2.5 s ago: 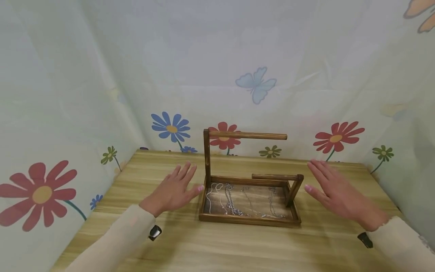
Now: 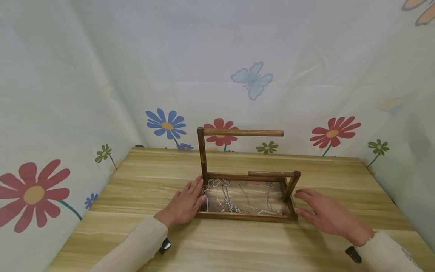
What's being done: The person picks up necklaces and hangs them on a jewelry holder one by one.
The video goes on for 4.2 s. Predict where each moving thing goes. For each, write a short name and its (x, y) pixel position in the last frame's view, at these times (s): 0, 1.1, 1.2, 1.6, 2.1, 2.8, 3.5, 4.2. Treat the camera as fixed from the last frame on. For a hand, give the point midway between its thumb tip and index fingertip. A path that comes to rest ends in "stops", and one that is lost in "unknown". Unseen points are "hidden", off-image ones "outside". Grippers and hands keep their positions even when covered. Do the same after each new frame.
right hand: (287, 201) (271, 205) (270, 208) (268, 210) (272, 209) (267, 195) (267, 196) (266, 191)

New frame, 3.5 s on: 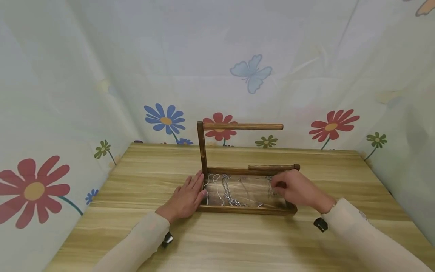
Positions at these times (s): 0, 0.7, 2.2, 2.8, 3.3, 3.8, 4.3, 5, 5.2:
right hand: (266, 189) (265, 184) (270, 188) (267, 191) (269, 191) (282, 198) (269, 184) (265, 166) (265, 166)

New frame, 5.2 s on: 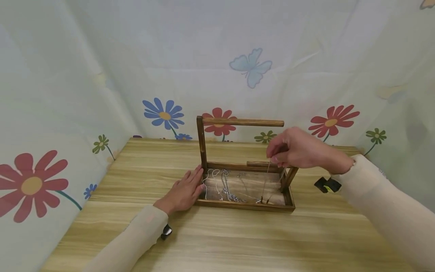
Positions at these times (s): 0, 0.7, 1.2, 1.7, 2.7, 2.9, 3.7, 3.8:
thin chain necklace with small dark pendant: (269, 182) (262, 178) (252, 175) (244, 168) (234, 165) (234, 163) (232, 155) (232, 155)
right hand: (265, 161) (256, 156) (245, 151) (236, 147) (223, 140) (222, 138) (222, 126) (222, 126)

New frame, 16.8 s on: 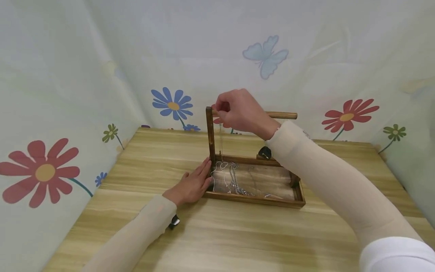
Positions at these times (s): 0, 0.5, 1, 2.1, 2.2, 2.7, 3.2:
right hand: (213, 115) (223, 132) (239, 158) (263, 191) (264, 191) (262, 191) (262, 184)

